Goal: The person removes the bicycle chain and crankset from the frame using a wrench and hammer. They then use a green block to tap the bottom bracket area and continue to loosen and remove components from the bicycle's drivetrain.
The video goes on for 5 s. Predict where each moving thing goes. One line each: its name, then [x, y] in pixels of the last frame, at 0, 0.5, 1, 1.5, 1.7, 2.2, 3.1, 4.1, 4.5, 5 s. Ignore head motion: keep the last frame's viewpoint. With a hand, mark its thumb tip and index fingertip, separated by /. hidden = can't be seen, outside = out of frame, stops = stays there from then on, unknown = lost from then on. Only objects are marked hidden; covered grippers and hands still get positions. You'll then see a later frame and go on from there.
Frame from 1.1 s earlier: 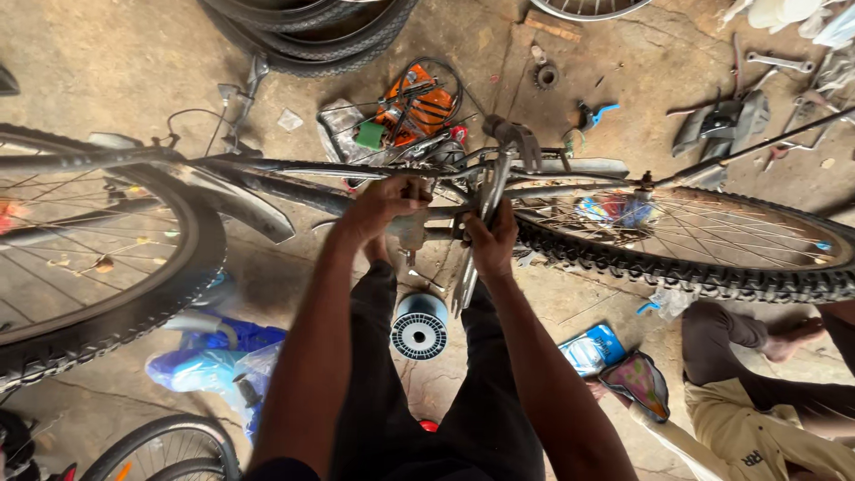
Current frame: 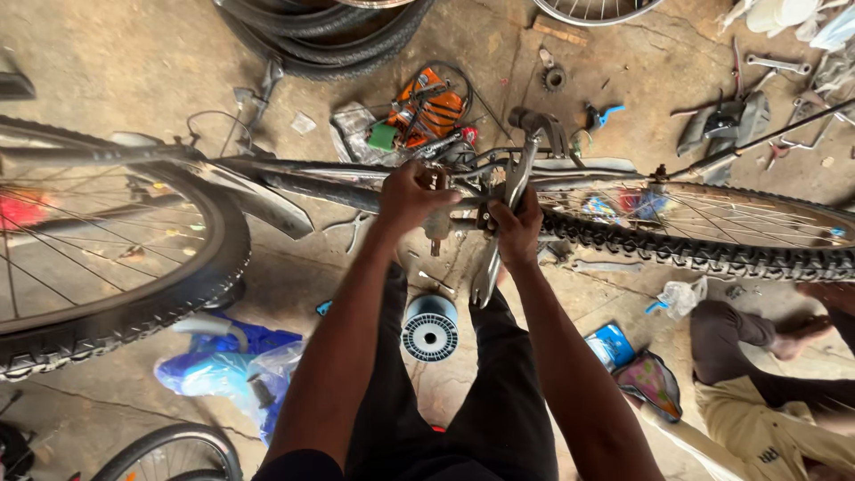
claw hammer and steel wrench bunch: [509, 207] [509, 206] [509, 208] [488, 219] [483, 219] [476, 220] stops
left hand: [462, 194]/[437, 182] [476, 194]/[439, 176] [468, 186]/[457, 175] [454, 149]/[444, 171] [433, 148]/[435, 151] [446, 151]/[441, 168] [461, 192]/[442, 174] [469, 180]/[451, 163] [446, 144]/[448, 166] [457, 140]/[451, 153]
right hand: [491, 194]/[499, 182] [492, 194]/[499, 187] [490, 189]/[498, 183] [464, 214]/[468, 205] [461, 220]/[471, 200] [454, 216]/[466, 198] [457, 214]/[466, 200] [457, 210]/[466, 204] [458, 212]/[468, 195] [447, 210]/[454, 202]

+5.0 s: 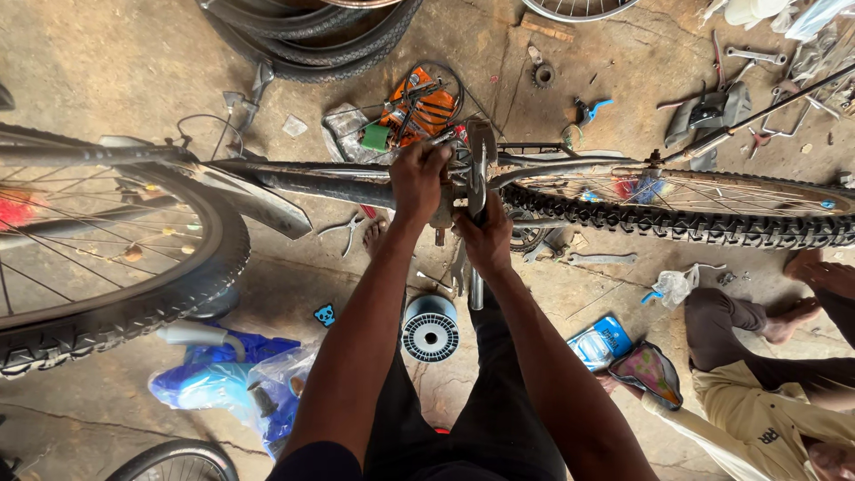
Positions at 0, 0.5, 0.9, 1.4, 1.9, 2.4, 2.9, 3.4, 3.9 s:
claw hammer and steel wrench bunch: [477, 210] [484, 236] [494, 296] [487, 276] [446, 288] [412, 322] [376, 358] [332, 307] [327, 287]
left hand: [456, 131]/[450, 145] [413, 258]/[410, 262] [410, 185]/[402, 185] [457, 169]/[431, 175] [445, 164]/[422, 171] [439, 168]/[414, 174] [429, 152]/[413, 160] [434, 146]/[420, 145] [423, 126]/[426, 133]
right hand: [448, 202]/[455, 194] [458, 247]/[480, 221] [481, 281]/[491, 278] [502, 237]/[506, 238] [461, 256]/[452, 255] [423, 294]/[421, 304] [399, 338]/[391, 350] [349, 290]/[346, 291] [337, 270]/[340, 268]

